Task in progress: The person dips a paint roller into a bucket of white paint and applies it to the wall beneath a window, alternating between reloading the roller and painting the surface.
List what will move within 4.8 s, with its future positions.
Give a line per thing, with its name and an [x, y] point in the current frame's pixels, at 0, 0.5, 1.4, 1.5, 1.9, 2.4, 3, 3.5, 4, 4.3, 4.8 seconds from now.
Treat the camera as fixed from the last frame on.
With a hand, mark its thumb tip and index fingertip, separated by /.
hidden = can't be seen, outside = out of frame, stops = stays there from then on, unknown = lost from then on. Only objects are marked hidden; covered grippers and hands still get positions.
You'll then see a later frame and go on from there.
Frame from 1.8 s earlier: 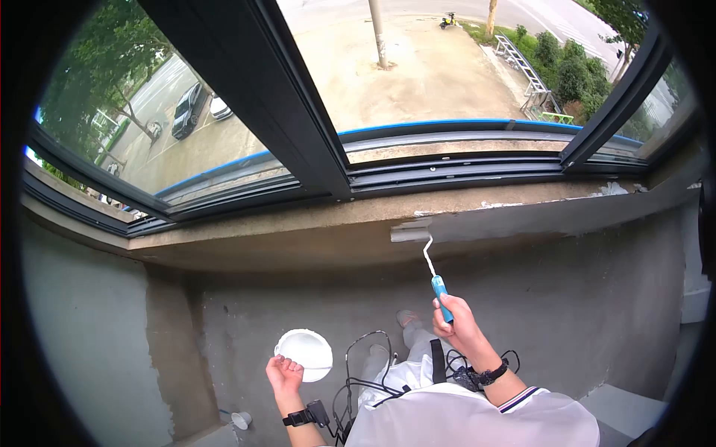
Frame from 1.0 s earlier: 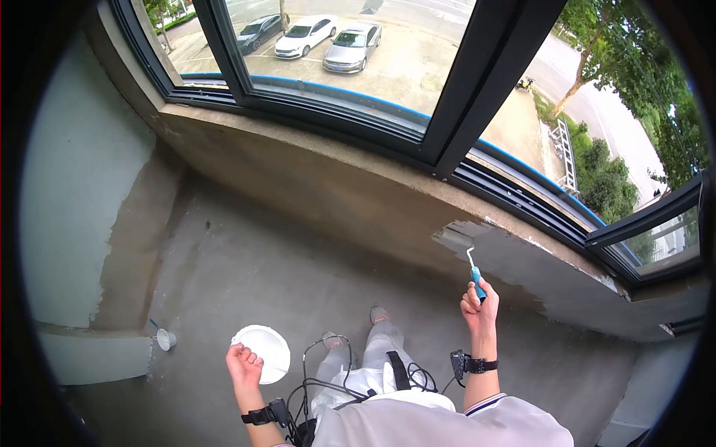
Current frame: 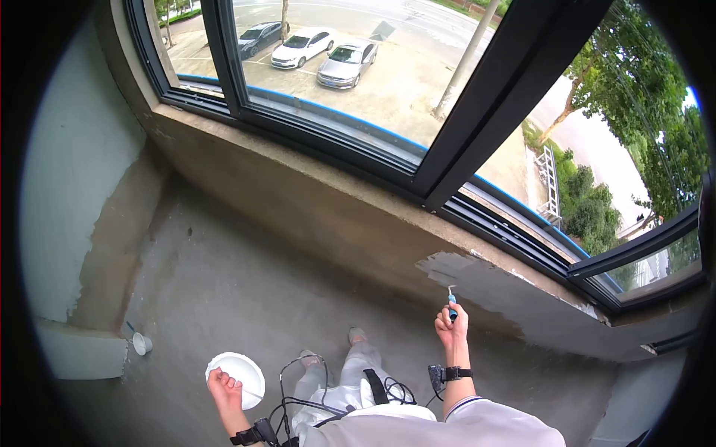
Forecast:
small paint roller with blue handle: [451, 295] [493, 309] [446, 293] [454, 296] [501, 320] [502, 321] [462, 295] [467, 288] [500, 294] [484, 292] [463, 290]
small white paint bucket: [236, 380] [274, 312] [295, 347] [302, 343] [302, 327] [260, 347] [265, 359] [263, 313] [249, 307] [238, 303] [229, 321]
left hand: [218, 370]/[218, 376] [250, 314]/[247, 320] [266, 344]/[266, 353] [269, 342]/[267, 352] [275, 322]/[272, 330] [227, 343]/[227, 346] [234, 364]/[231, 358] [235, 311]/[235, 321] [233, 298]/[236, 304] [226, 296]/[233, 301] [221, 314]/[227, 318]
right hand: [452, 303]/[451, 309] [490, 339]/[488, 340] [443, 305]/[445, 310] [452, 309]/[453, 314] [494, 345]/[493, 343] [494, 345]/[493, 343] [460, 307]/[462, 314] [468, 292]/[472, 300] [509, 315]/[505, 316] unknown

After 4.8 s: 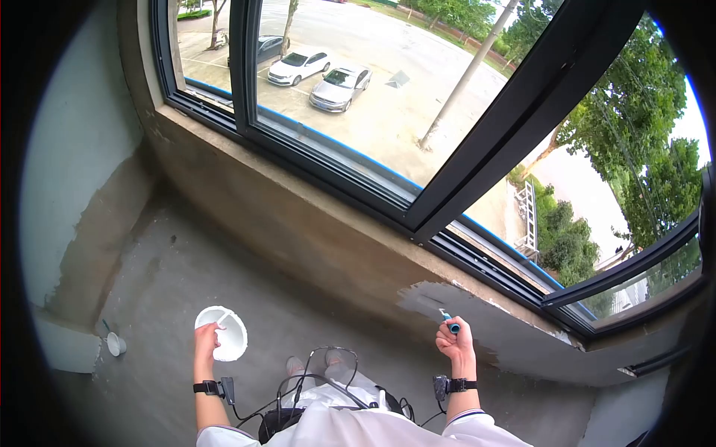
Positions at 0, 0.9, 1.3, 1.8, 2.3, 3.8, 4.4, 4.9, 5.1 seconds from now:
small paint roller with blue handle: [445, 315] [443, 315] [438, 315] [460, 314] [450, 309] [432, 315] [477, 340] [458, 330] [465, 329]
small white paint bucket: [222, 333] [219, 407] [214, 385] [218, 366] [202, 329] [198, 337] [212, 326] [203, 330] [208, 331]
left hand: [214, 325]/[220, 330] [195, 408]/[199, 401] [189, 395]/[195, 389] [205, 365]/[206, 363] [185, 332]/[187, 326] [174, 329]/[176, 328] [185, 323]/[188, 321] stops
right hand: [451, 320]/[454, 328] [455, 333]/[447, 335] [453, 327]/[449, 331] [469, 344]/[463, 345] [454, 340]/[451, 341] [448, 336]/[444, 335] [479, 365]/[477, 365] [465, 347]/[457, 355] [470, 348]/[462, 356]

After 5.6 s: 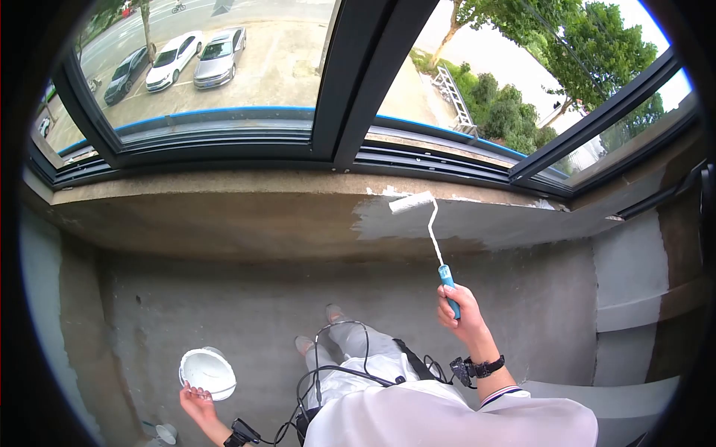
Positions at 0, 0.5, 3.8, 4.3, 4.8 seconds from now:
small paint roller with blue handle: [440, 259] [434, 255] [427, 243] [450, 240] [467, 237]
small white paint bucket: [208, 373] [209, 377] [234, 330] [219, 335] [205, 341]
left hand: [186, 386]/[186, 382] [183, 380]/[185, 377] [211, 371]/[191, 349] unknown
right hand: [448, 285]/[447, 296] [421, 287]/[426, 291] [402, 271]/[408, 274] unknown

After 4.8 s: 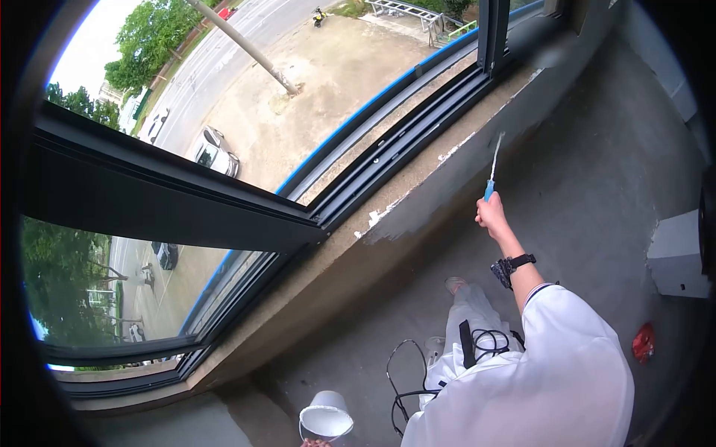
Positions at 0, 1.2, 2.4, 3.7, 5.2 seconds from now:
small paint roller with blue handle: [492, 177] [365, 312] [382, 277] [392, 277] [398, 256]
small white paint bucket: [326, 417] [320, 441] [313, 427] [319, 416] [317, 424]
left hand: outside/[309, 443] outside [300, 437]/[304, 440] [308, 435]/[311, 437] outside
right hand: [480, 199]/[485, 199] [360, 338]/[365, 334] [381, 287]/[389, 289] [409, 283]/[414, 285] [412, 261]/[418, 262]

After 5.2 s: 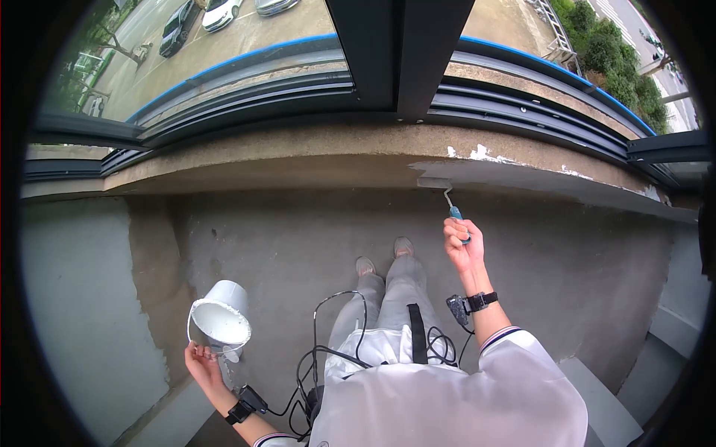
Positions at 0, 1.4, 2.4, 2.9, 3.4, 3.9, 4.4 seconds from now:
small paint roller with blue handle: [451, 205] [453, 202] [449, 203] [460, 215] [495, 226] [485, 207] [479, 209]
small white paint bucket: [222, 317] [231, 354] [234, 328] [239, 317] [238, 294] [253, 294] [263, 294]
left hand: [190, 341]/[194, 346] [200, 372]/[203, 373] [204, 351]/[207, 352] [205, 334]/[208, 338] [202, 313]/[205, 318] [213, 319]/[216, 323] [223, 313]/[225, 318]
right hand: [462, 221]/[465, 226] [461, 215]/[466, 222] [455, 215]/[460, 222] [470, 230]/[475, 239] [502, 249]/[508, 261] [489, 222]/[497, 236] [478, 223]/[486, 234]

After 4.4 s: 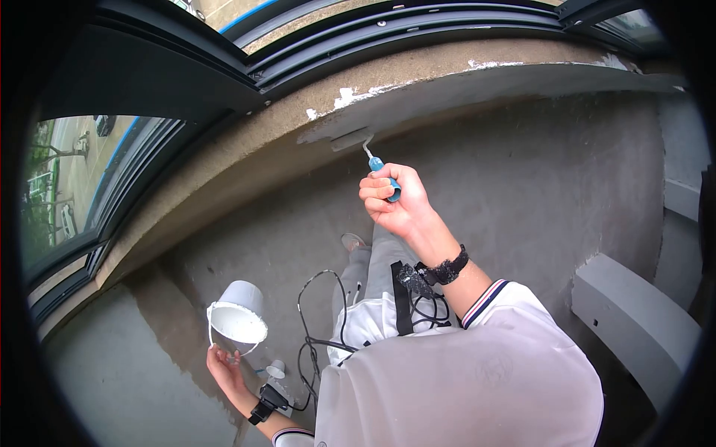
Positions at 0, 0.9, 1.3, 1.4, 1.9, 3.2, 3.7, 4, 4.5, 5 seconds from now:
small paint roller with blue handle: [371, 158] [370, 154] [395, 154] [414, 152] [366, 155] [389, 261] [373, 270] [386, 237] [476, 352] [497, 399]
small white paint bucket: [237, 316] [250, 321] [245, 322] [247, 316] [246, 305] [244, 363] [243, 365] [239, 359] [248, 333] [244, 309]
left hand: [212, 346]/[215, 350] [218, 352]/[223, 358] [220, 348]/[224, 353] [218, 344]/[221, 348] [218, 351]/[221, 354] [242, 369]/[243, 367] [236, 371]/[237, 369] [229, 367]/[231, 366] [228, 355]/[230, 355] [219, 345]/[220, 343]
right hand: [378, 173]/[393, 182] [363, 150]/[375, 156] [389, 147]/[404, 155] [411, 147]/[427, 158] [369, 161]/[381, 167] [404, 263]/[386, 279] [393, 279]/[373, 294] [395, 258]/[397, 252] [469, 347]/[477, 379] outside/[537, 443]

